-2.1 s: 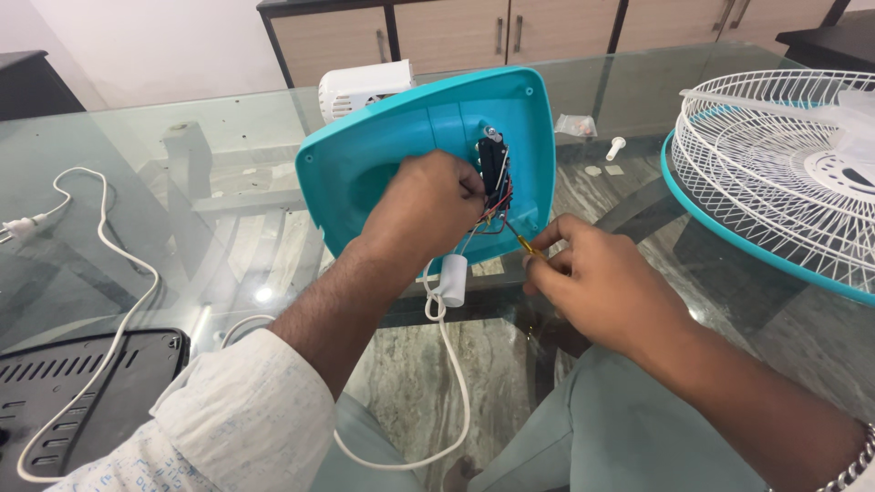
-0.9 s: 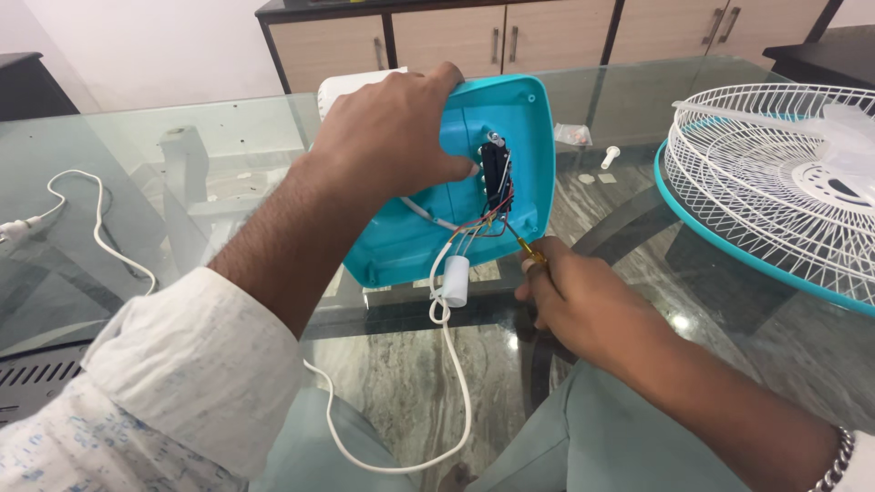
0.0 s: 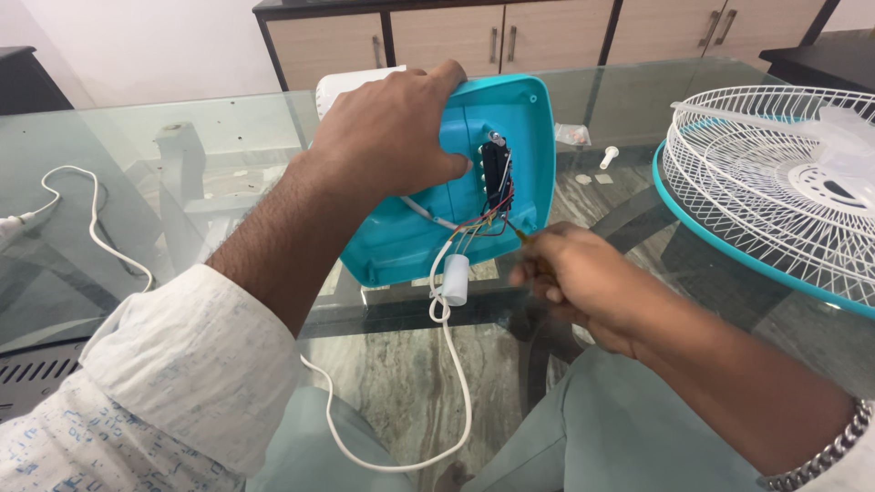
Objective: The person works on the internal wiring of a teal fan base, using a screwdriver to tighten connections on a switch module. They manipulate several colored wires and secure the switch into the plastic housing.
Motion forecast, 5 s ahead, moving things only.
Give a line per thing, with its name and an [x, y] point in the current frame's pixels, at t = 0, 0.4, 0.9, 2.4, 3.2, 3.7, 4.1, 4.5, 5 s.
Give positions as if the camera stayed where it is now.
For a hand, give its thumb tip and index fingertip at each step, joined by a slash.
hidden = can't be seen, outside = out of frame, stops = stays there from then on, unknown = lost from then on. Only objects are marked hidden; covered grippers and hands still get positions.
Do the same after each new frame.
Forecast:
yellow-handled screwdriver: [530, 249] [527, 250] [542, 252] [544, 247] [528, 238] [547, 262] [540, 267] [529, 240] [554, 257]
right hand: [533, 252]/[521, 277] [540, 279]/[551, 260] [544, 238]/[524, 249] [539, 227]/[526, 244] [523, 230]/[504, 243] [530, 233]/[536, 232] [524, 241]/[516, 251] [531, 239]/[509, 245] [532, 223]/[520, 218]

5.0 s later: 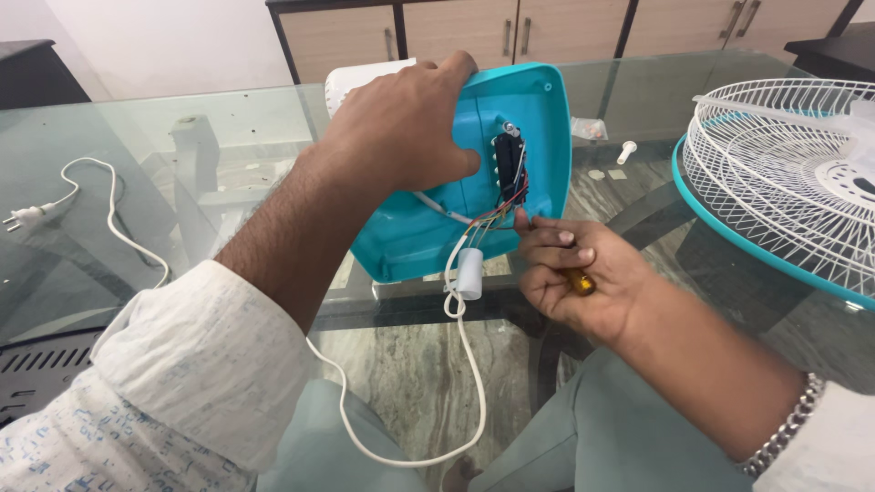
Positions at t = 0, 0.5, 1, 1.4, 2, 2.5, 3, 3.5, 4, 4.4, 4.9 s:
yellow-handled screwdriver: [558, 256] [573, 157] [561, 154] [563, 151] [542, 152] [556, 165] [554, 160] [531, 154] [520, 151] [556, 122] [564, 86]
left hand: [460, 166]/[452, 86] [493, 145]/[451, 80] [491, 141]/[450, 83] [491, 141]/[452, 84] [490, 142]/[451, 87] [495, 145]/[451, 87] [496, 140]/[450, 86] [499, 142]/[450, 90] [495, 138]/[449, 87] [492, 141]/[453, 84] [502, 146]/[453, 86]
right hand: [536, 221]/[524, 217] [564, 179]/[549, 134] [537, 158]/[532, 135] [541, 153]/[536, 133] [539, 157]/[529, 133] [540, 139]/[549, 146] [538, 165]/[526, 129] [541, 178]/[554, 146] [527, 155]/[537, 175] [538, 102]/[516, 111] [575, 96]/[567, 88]

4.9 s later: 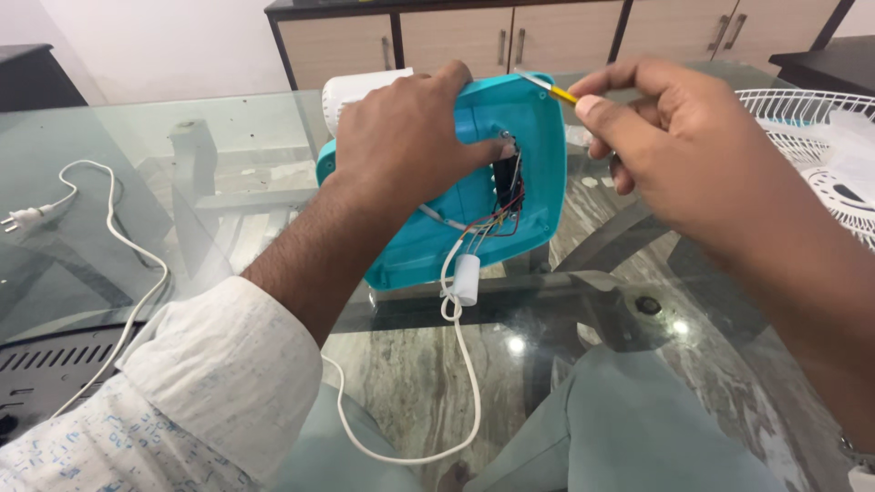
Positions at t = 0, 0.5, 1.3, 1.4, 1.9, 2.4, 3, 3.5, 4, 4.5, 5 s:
yellow-handled screwdriver: [569, 98] [564, 148] [550, 160] [553, 157] [540, 164] [552, 165] [557, 162] [550, 167] [541, 153] [553, 156] [574, 165]
right hand: [580, 109]/[571, 100] [559, 168]/[557, 138] [546, 168]/[546, 147] [550, 165]/[541, 149] [547, 191]/[552, 192] [560, 180]/[561, 166] [566, 146]/[559, 164] [558, 187]/[554, 173] [534, 159]/[520, 182] [555, 142]/[549, 151] [574, 144]/[529, 162]

